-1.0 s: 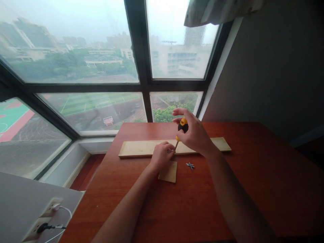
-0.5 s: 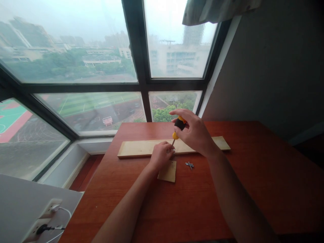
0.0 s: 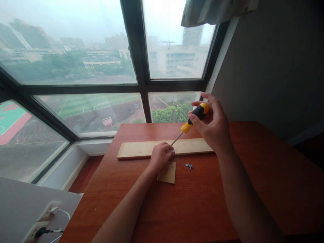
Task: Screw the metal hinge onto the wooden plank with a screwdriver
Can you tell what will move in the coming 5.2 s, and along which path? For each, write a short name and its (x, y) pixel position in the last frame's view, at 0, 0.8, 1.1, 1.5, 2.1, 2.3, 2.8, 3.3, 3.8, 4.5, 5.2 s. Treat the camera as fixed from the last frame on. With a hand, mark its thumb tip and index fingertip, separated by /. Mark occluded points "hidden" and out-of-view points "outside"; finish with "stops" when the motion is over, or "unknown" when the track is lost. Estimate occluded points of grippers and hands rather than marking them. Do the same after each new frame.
yellow and black screwdriver: (188, 126) (218, 154) (216, 154) (216, 155) (215, 155) (215, 155) (212, 157) stops
metal hinge: (172, 153) (175, 156) (176, 158) (175, 159) hidden hidden hidden (171, 157) (171, 157) (173, 158) (173, 160)
single metal screw: hidden hidden hidden hidden hidden (187, 173) (191, 180) (192, 179) (188, 170) stops
left hand: (173, 152)/(173, 152) (177, 155)/(177, 156) (176, 159)/(176, 161) (173, 156)/(176, 157) (185, 163)/(186, 163) (184, 163)/(185, 165) (184, 164)/(183, 164) (193, 179)/(190, 179) (187, 169)/(186, 169) (172, 159)/(172, 159) (169, 159)/(169, 162)
right hand: (191, 117)/(201, 95) (218, 132)/(217, 131) (216, 132)/(214, 132) (215, 132)/(214, 132) (214, 133)/(213, 132) (213, 133)/(212, 132) (210, 133)/(210, 133) (210, 133)/(210, 133) (210, 134)/(211, 132) (212, 135)/(210, 133) (209, 136)/(207, 134)

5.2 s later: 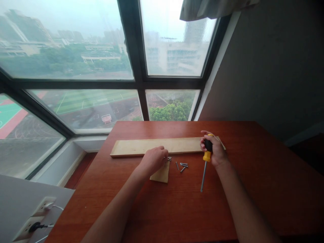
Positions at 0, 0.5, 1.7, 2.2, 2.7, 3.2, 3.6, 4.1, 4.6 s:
yellow and black screwdriver: (207, 157) (206, 157) (194, 141) (191, 141) (190, 139) (188, 140) (188, 140) (188, 139) (183, 142)
long wooden plank: (168, 146) (168, 146) (168, 146) (168, 146) (168, 146) (139, 145) (136, 146) stops
small square wooden board: (160, 173) (160, 173) (165, 171) (152, 177) (152, 177) (152, 177) (152, 177) (152, 177) (116, 174)
left hand: (165, 158)/(164, 160) (167, 155)/(168, 158) (170, 175)/(166, 169) (160, 160)/(158, 155) (170, 152)/(168, 141) (145, 148)/(142, 140) (167, 155)/(167, 154) (180, 162)/(180, 162) (149, 160)/(148, 163)
right hand: (205, 136)/(204, 133) (206, 136)/(204, 133) (204, 133)/(201, 134) (194, 142)/(189, 141) (189, 141)/(188, 143) (188, 141)/(187, 143) (188, 141)/(187, 142) (187, 141)/(186, 142) (183, 145)/(181, 145)

